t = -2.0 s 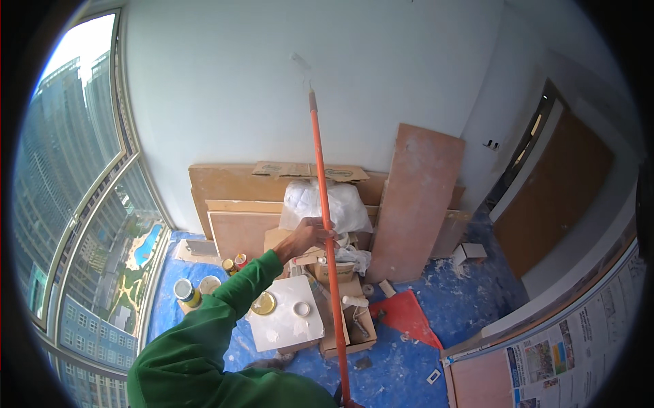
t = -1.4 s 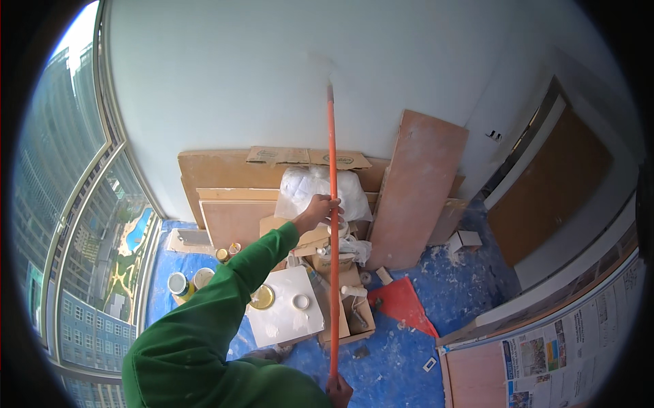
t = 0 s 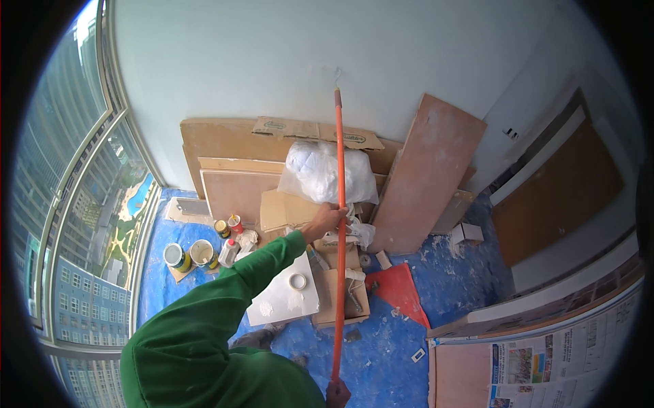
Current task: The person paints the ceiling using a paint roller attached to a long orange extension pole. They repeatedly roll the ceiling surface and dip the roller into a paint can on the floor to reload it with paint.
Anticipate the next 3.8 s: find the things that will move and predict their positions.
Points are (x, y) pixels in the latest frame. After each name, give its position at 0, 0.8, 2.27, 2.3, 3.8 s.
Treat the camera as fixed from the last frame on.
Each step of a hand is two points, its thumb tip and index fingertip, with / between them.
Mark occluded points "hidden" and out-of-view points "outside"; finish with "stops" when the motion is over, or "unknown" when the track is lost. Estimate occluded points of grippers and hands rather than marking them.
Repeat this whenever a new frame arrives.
paint roller on orange extension pole: (342, 224) (364, 167) (368, 195) (370, 193) (353, 249)
left hand: (347, 209)/(347, 217) (371, 132)/(371, 143) (377, 183)/(372, 190) (378, 179)/(374, 186) (357, 228)/(356, 234)
right hand: (332, 382)/(333, 379) (338, 340)/(341, 336) (348, 355)/(344, 354) (348, 354)/(344, 353) (352, 390)/(348, 386)

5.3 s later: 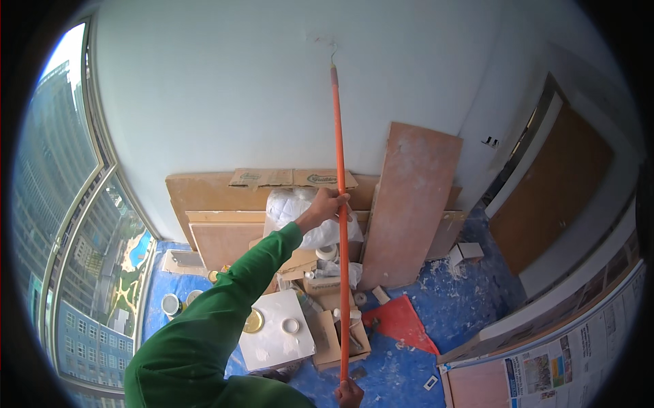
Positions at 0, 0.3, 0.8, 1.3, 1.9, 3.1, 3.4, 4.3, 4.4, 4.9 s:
paint roller on orange extension pole: (342, 212) (338, 251) (333, 280) (341, 289) (346, 246) (355, 192) (351, 209) (333, 279) (333, 285) (335, 285)
left hand: (347, 195)/(346, 203) (341, 241)/(341, 248) (337, 271)/(336, 277) (340, 267)/(339, 273) (349, 235)/(348, 243) (361, 153)/(358, 163) (356, 181)/(354, 190) (337, 268)/(336, 275) stops
right hand: (341, 382)/(343, 378) (350, 407)/(346, 404) outside outside (357, 406)/(352, 401) (347, 364)/(341, 360) (350, 379)/(345, 378) outside stops

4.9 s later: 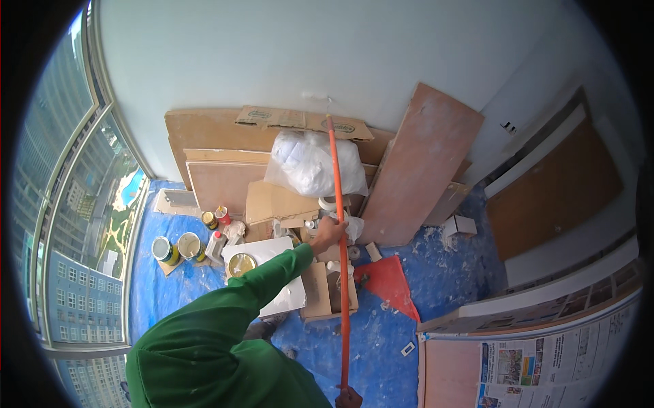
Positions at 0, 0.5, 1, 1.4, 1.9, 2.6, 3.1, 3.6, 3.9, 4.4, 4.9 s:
paint roller on orange extension pole: (342, 242) (359, 211) (381, 171) (389, 168) (361, 215) (342, 221) (338, 177) (342, 131) (323, 174) (303, 235) (297, 245)
left hand: (346, 223)/(342, 231) (366, 199)/(362, 209) (392, 144)/(386, 154) (395, 134)/(393, 145) (365, 201)/(364, 211) (347, 214)/(343, 226) (346, 170)/(342, 182) (350, 105)/(350, 118) (328, 170)/(330, 180) (305, 220)/(307, 229) (301, 223)/(302, 234)
right hand: (344, 388)/(339, 385) (347, 373)/(341, 371) (349, 345)/(339, 342) (356, 342)/(349, 338) (355, 377)/(349, 372) (341, 386)/(335, 383) (325, 348)/(321, 346) (322, 319)/(321, 316) (314, 359)/(316, 356) (302, 389)/(304, 387) (298, 394)/(299, 392)

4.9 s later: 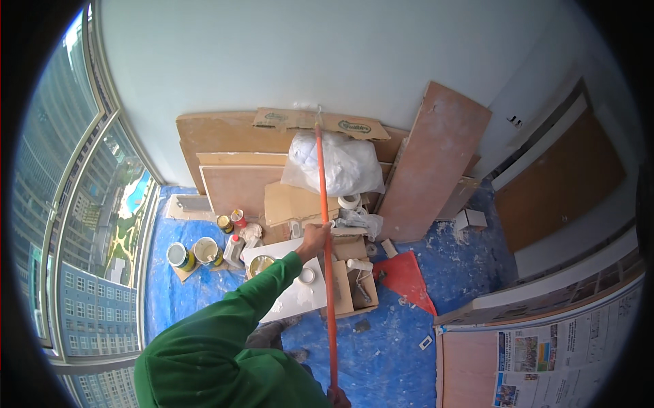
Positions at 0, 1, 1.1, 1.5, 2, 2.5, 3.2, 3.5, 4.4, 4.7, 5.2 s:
paint roller on orange extension pole: (327, 245) (350, 174) (357, 158) (353, 159) (339, 213) (330, 243) (341, 204) (350, 172) (329, 215) (322, 237) (326, 225)
left hand: (330, 223)/(331, 234) (356, 155)/(356, 172) (362, 131)/(363, 147) (352, 120)/(358, 137) (337, 198)/(341, 213) (328, 219)/(331, 232) (342, 185)/(346, 203) (352, 142)/(356, 162) (329, 200)/(333, 216) (320, 217)/(324, 231) (326, 205)/(330, 222)
right hand: (332, 392)/(333, 390) (331, 356)/(330, 351) (332, 344)/(332, 339) (337, 345)/(340, 339) (341, 383)/(342, 381) (340, 396)/(341, 393) (337, 379)/(336, 376) (334, 357)/(333, 356) (336, 389)/(338, 387) (336, 394)/(337, 392) (332, 391)/(331, 387)

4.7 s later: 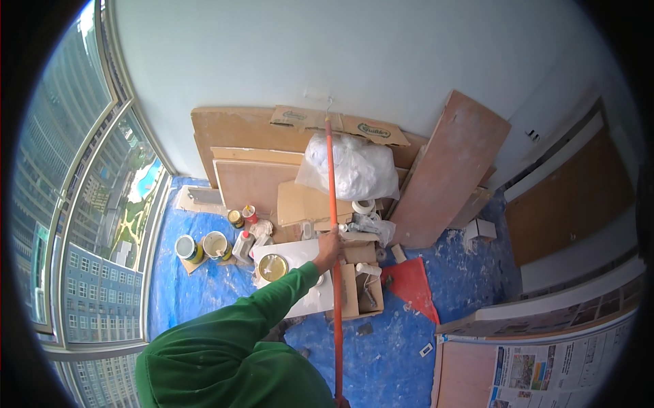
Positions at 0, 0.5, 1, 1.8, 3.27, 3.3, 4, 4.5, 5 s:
paint roller on orange extension pole: (335, 245) (340, 234) (350, 194) (331, 218) (373, 226) (376, 222) (401, 159) (391, 199) (419, 154)
left hand: (335, 224)/(337, 238) (341, 213)/(344, 230) (354, 169)/(354, 191) (333, 196)/(336, 214) (376, 200)/(380, 219) (378, 197)/(382, 215) (409, 117)/(409, 138) (398, 167)/(398, 186) (429, 106)/(427, 126)
right hand: (336, 398)/(337, 396) (332, 395)/(332, 391) (329, 374)/(330, 371) (324, 390)/(328, 386) (352, 384)/(351, 379) (352, 382)/(351, 377) (355, 337)/(354, 333) (351, 362)/(349, 356) (361, 329)/(364, 322)

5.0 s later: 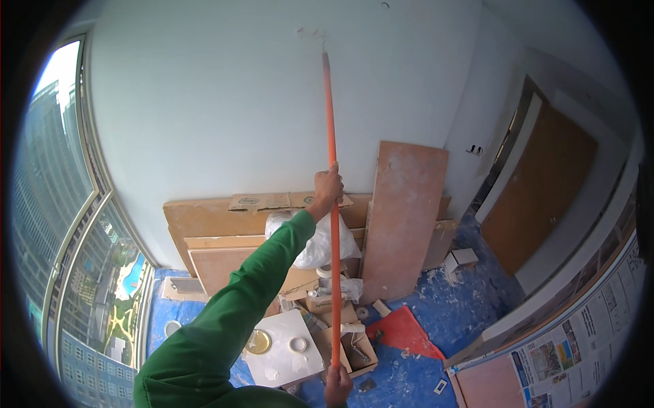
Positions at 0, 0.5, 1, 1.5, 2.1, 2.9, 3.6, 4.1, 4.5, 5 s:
paint roller on orange extension pole: (334, 204) (327, 233) (339, 211) (347, 223) (332, 308) (315, 324) (426, 330) (422, 318) (412, 325) (429, 346)
left hand: (334, 161)/(337, 179) (326, 211)/(330, 229) (338, 179)/(341, 196) (346, 195)/(350, 210) (330, 288)/(336, 302) outside outside unknown
right hand: (334, 370)/(337, 365) (332, 397)/(335, 392) (330, 374)/(333, 367) (346, 382)/(350, 378) outside outside outside outside outside outside

